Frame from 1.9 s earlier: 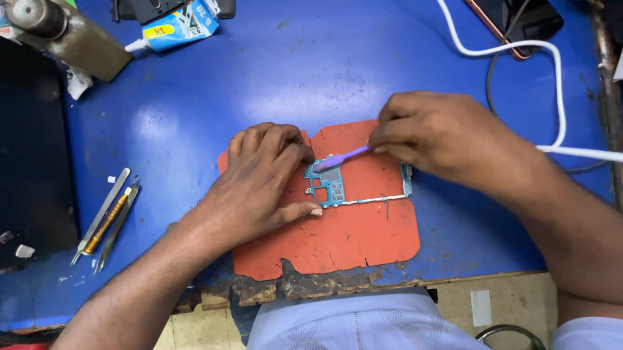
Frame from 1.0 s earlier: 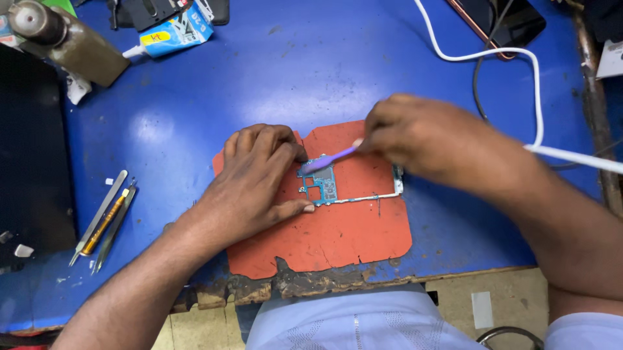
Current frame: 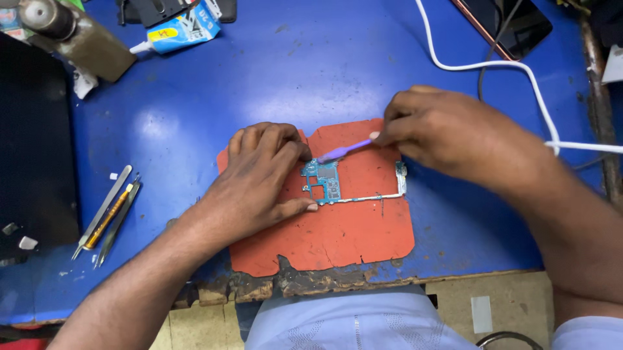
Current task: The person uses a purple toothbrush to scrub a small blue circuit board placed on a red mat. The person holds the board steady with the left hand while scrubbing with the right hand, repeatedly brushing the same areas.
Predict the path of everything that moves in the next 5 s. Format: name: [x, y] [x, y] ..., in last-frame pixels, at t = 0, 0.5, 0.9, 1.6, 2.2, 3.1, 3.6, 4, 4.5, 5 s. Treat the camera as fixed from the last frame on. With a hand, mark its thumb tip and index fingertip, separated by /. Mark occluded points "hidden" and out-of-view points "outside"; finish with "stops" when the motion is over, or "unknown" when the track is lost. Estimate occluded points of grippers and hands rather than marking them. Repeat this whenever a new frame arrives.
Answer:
purple toothbrush: [357, 146] [345, 160] [350, 152] [337, 161] [341, 169] [342, 172] [361, 153] [342, 161] [359, 151] [342, 169]
right hand: [387, 154]/[374, 148] [392, 172]/[365, 161] [393, 163]/[371, 154] [395, 167]/[370, 157] [397, 172]/[375, 164] [398, 169]/[374, 160] [398, 161]/[382, 155] [390, 163]/[369, 152] [393, 158]/[375, 155] [395, 174]/[372, 161]

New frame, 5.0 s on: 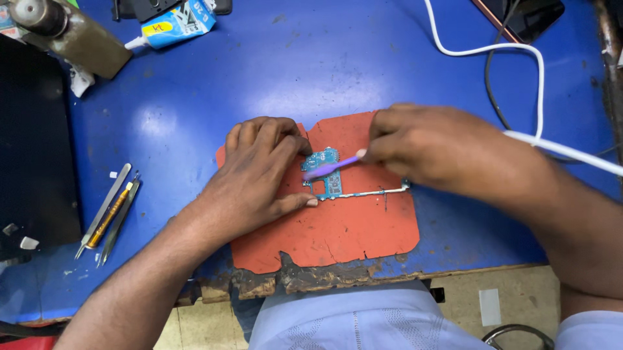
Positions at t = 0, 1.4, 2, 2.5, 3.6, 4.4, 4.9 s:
purple toothbrush: [344, 162] [354, 163] [345, 156] [359, 142] [343, 156] [354, 143] [357, 147]
right hand: [399, 167]/[375, 154] [398, 158]/[373, 151] [391, 158]/[366, 147] [394, 152]/[375, 145] [405, 159]/[375, 148] [397, 151]/[378, 144] [398, 157]/[375, 148]

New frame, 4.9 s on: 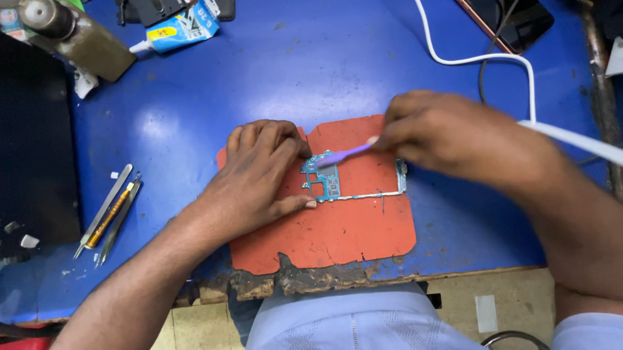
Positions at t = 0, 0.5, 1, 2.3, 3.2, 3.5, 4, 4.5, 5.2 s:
purple toothbrush: [355, 151] [336, 163] [358, 147] [337, 161] [343, 157] [344, 159] [360, 149] [340, 164] [359, 160]
right hand: [395, 161]/[372, 152] [396, 167]/[373, 158] [397, 153]/[375, 149] [389, 168]/[367, 158] [399, 168]/[371, 158] [388, 169]/[364, 159] [398, 161]/[377, 156] [397, 177]/[376, 165] [399, 167]/[372, 161]

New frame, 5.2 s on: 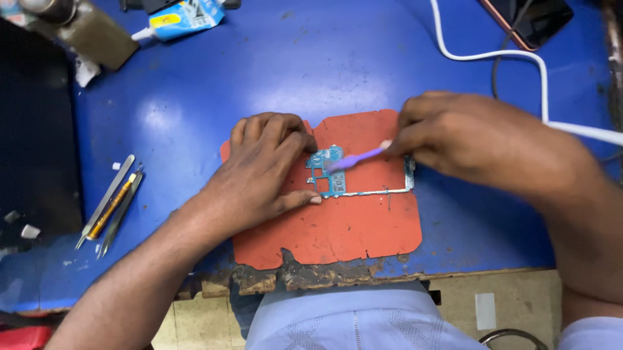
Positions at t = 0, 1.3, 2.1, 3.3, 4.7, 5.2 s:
purple toothbrush: [366, 156] [351, 152] [355, 150] [346, 154] [346, 155] [360, 152]
right hand: [407, 164]/[379, 158] [398, 168]/[377, 158] [396, 162]/[380, 156] [394, 166]/[367, 156] [401, 169]/[375, 155] [399, 162]/[379, 156]

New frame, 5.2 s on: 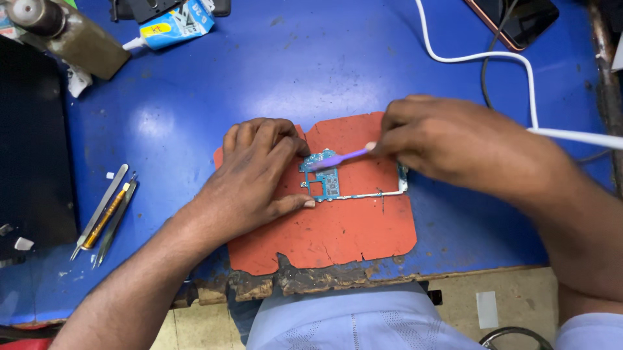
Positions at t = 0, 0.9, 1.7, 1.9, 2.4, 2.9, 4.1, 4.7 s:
purple toothbrush: [351, 156] [350, 169] [338, 174] [340, 164] [351, 155] [334, 160] stops
right hand: [390, 165]/[370, 160] [391, 177]/[364, 169] [392, 183]/[368, 169] [393, 178]/[363, 162] [378, 166]/[377, 160] [391, 180]/[367, 163] [382, 173]/[360, 155] [380, 176]/[359, 159]

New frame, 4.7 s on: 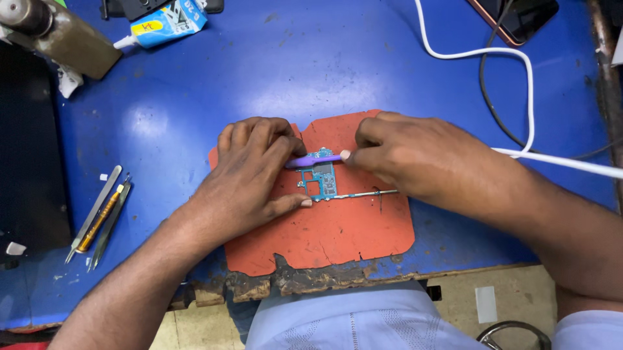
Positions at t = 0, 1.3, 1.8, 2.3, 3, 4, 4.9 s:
purple toothbrush: [327, 158] [335, 157] [339, 155] [356, 149] [341, 151] [332, 156] [344, 150]
right hand: [378, 175]/[356, 158] [391, 168]/[367, 158] [383, 166]/[358, 157] [392, 161]/[376, 154] [381, 161]/[364, 155] [384, 166]/[359, 153] [388, 163]/[366, 155]

